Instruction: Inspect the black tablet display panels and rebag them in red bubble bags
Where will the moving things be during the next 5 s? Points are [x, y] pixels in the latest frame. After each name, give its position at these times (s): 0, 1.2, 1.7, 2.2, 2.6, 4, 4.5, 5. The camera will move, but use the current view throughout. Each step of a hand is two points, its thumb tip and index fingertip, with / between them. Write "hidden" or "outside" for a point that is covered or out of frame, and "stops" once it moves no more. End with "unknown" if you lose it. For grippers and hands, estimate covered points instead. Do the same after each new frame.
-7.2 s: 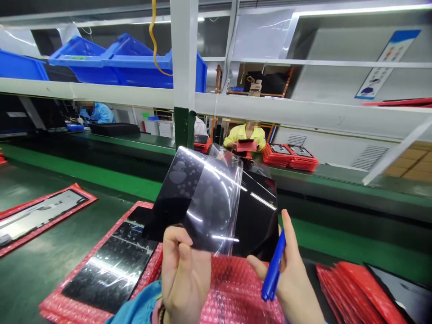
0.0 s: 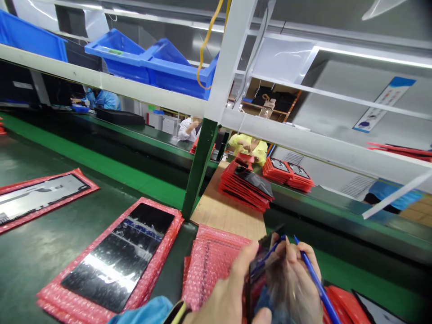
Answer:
black tablet display panel: [271, 286] [266, 295] [264, 292] [276, 294] [283, 299] [305, 296] [295, 292] [286, 289]
blue pen: [317, 281] hidden [337, 295] [334, 288] [343, 297] [363, 294] [362, 298] [361, 301]
left hand: [267, 321]/[249, 240] [232, 223]/[233, 205] [233, 227]/[235, 207] [268, 269]/[239, 208] outside/[246, 217] outside unknown

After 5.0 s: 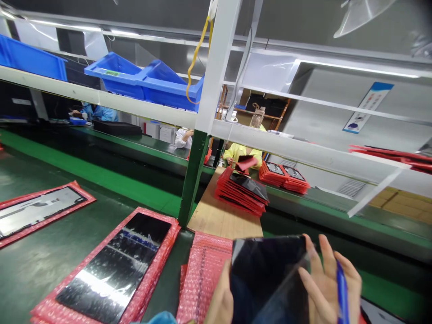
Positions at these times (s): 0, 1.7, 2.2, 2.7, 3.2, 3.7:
black tablet display panel: [270, 283] [115, 273] [153, 253] stops
black tablet display panel: hidden outside outside outside [246, 301] [248, 261]
blue pen: [342, 293] outside outside outside outside [334, 291]
red bubble bag: [206, 279] [139, 301] [200, 253] stops
left hand: [243, 284]/[251, 270] [117, 237]/[116, 236] [191, 296]/[189, 287] [225, 288]/[223, 285] [244, 257]/[241, 231] [244, 225]/[241, 209]
right hand: [304, 268]/[335, 257] [289, 300]/[277, 297] outside outside [289, 301]/[281, 284] [294, 258]/[284, 250]

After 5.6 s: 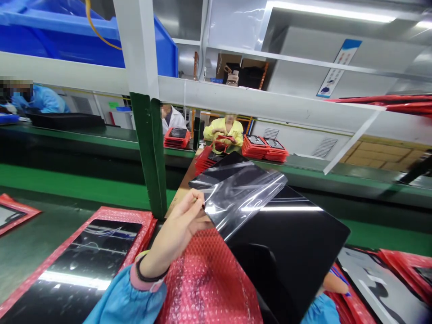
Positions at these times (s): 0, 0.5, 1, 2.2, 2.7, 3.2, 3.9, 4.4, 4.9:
black tablet display panel: [270, 236] [202, 194] [210, 198] [203, 229] [214, 247] [217, 254] [237, 256] [255, 252] [249, 251]
blue pen: hidden [268, 258] [293, 272] [313, 292] [307, 293] [285, 292] [305, 260] [318, 239] [302, 234]
left hand: [205, 198]/[203, 206] [151, 219]/[157, 219] [140, 203]/[147, 201] [142, 188]/[141, 198] [164, 197]/[169, 207] [168, 209]/[182, 222] [197, 245]/[214, 255] [216, 282]/[181, 223] [226, 270]/[222, 227]

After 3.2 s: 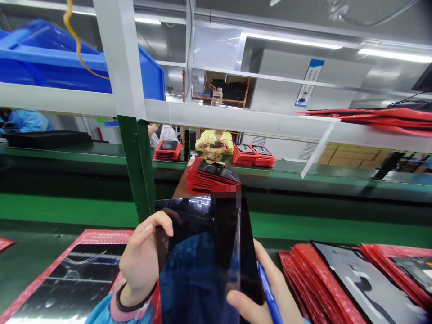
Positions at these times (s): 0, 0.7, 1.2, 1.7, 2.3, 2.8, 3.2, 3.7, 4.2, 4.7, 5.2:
black tablet display panel: [206, 265] hidden [206, 279] [187, 278] [192, 273] [174, 278] [175, 281] [178, 276] [178, 276] [191, 283] outside
blue pen: [269, 295] [284, 261] [294, 239] [281, 236] [286, 245] [255, 254] [267, 254] [293, 246] [292, 247] [292, 247] [269, 269]
left hand: [154, 224]/[168, 236] [184, 257]/[200, 266] [205, 295]/[170, 237] [211, 280]/[207, 236] [194, 234]/[200, 220] [203, 234]/[207, 221] [208, 234]/[213, 223] [200, 224]/[203, 216] [196, 219]/[199, 210] [197, 218]/[200, 210] [174, 231]/[180, 222]

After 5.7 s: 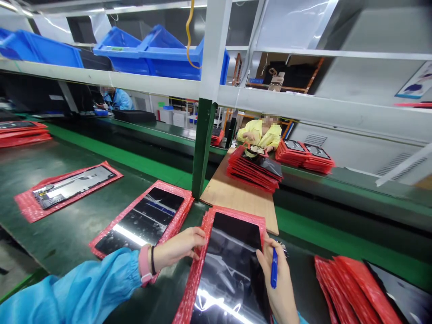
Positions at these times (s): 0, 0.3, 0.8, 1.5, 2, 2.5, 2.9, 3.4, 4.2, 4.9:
black tablet display panel: [228, 272] [231, 272] [230, 269] [137, 223] [150, 224] [157, 220] stops
black tablet display panel: hidden hidden hidden [236, 276] [236, 276] [236, 276] [236, 276] [240, 273] [249, 245] [277, 214]
blue pen: [274, 267] [274, 269] [296, 281] [304, 263] [298, 311] [300, 317] [299, 304] [300, 303] [326, 301] [347, 250]
red bubble bag: [199, 268] [201, 269] [197, 263] [156, 242] [167, 237] [177, 223] stops
left hand: [209, 243]/[206, 236] [211, 248]/[206, 241] [222, 240]/[222, 226] [144, 190]/[145, 193] [162, 203]/[161, 191] [211, 254]/[212, 242] [215, 249]/[212, 236] [227, 239]/[219, 230] [240, 218]/[236, 200] [248, 213]/[269, 213]
right hand: [258, 249]/[264, 241] [258, 252]/[264, 243] [278, 252]/[279, 245] [288, 243]/[289, 239] [270, 278]/[267, 288] [258, 280]/[273, 314] [279, 274]/[281, 302] [287, 276]/[281, 301] [293, 260]/[284, 242] [341, 234]/[298, 217]

